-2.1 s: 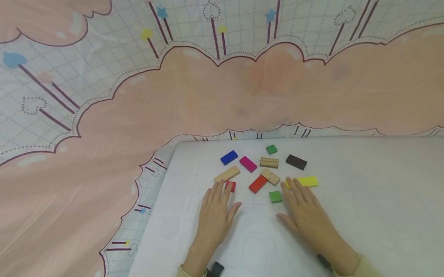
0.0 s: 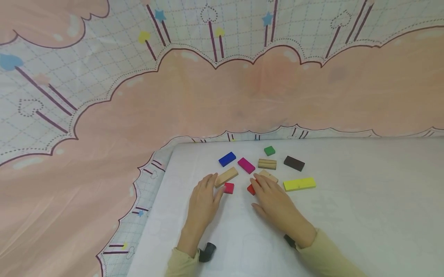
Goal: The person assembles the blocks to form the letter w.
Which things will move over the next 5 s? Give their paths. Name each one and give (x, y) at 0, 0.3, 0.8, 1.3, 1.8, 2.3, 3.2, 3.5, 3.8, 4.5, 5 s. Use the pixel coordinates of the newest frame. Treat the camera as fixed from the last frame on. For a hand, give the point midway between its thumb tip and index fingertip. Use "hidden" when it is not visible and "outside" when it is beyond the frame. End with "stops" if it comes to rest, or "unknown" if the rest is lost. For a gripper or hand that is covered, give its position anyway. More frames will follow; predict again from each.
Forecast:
left hand: (216, 180) (216, 178) (214, 174) (214, 169) (215, 165) (217, 162) (221, 160) stops
right hand: (247, 194) (244, 193) (238, 189) (234, 185) (230, 181) (229, 179) (227, 181) (228, 180) (228, 181) (228, 179) (227, 174)

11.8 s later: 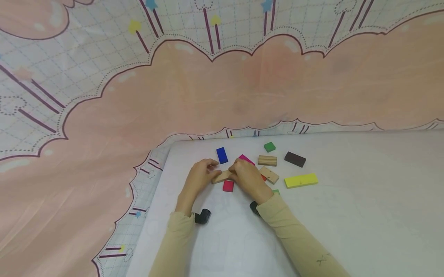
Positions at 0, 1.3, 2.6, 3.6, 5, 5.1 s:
left hand: (215, 167) (214, 176) (224, 186) (224, 187) (221, 181) (220, 179)

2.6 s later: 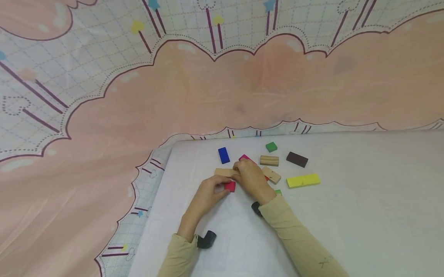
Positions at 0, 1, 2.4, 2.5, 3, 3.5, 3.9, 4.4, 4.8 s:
left hand: (226, 186) (226, 187) (223, 181) (221, 179) stops

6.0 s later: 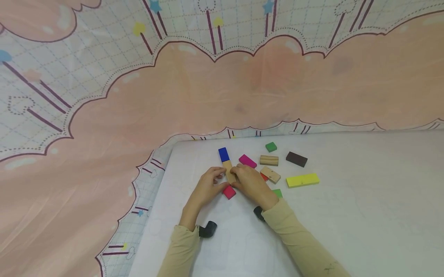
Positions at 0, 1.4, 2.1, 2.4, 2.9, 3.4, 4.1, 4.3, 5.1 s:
small red square block: (229, 192) (229, 192) (229, 192) (228, 192) (228, 192) (230, 193) (238, 190) stops
right hand: (226, 178) (226, 191) (222, 193) (221, 193) (222, 192) (226, 193) (233, 191) stops

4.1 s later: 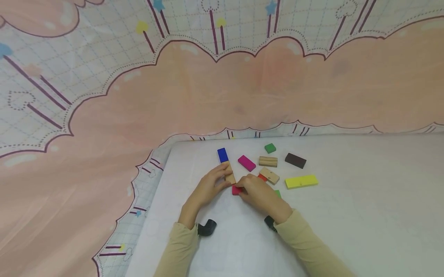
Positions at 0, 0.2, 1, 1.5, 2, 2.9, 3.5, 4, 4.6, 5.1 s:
orange-red rectangular block: (262, 178) (262, 178) (262, 178) (262, 178) (262, 178) (262, 178) (262, 178) (256, 184) stops
right hand: (232, 191) (234, 191) (235, 189) (234, 189) (234, 189) (233, 190) (240, 187) (249, 186) stops

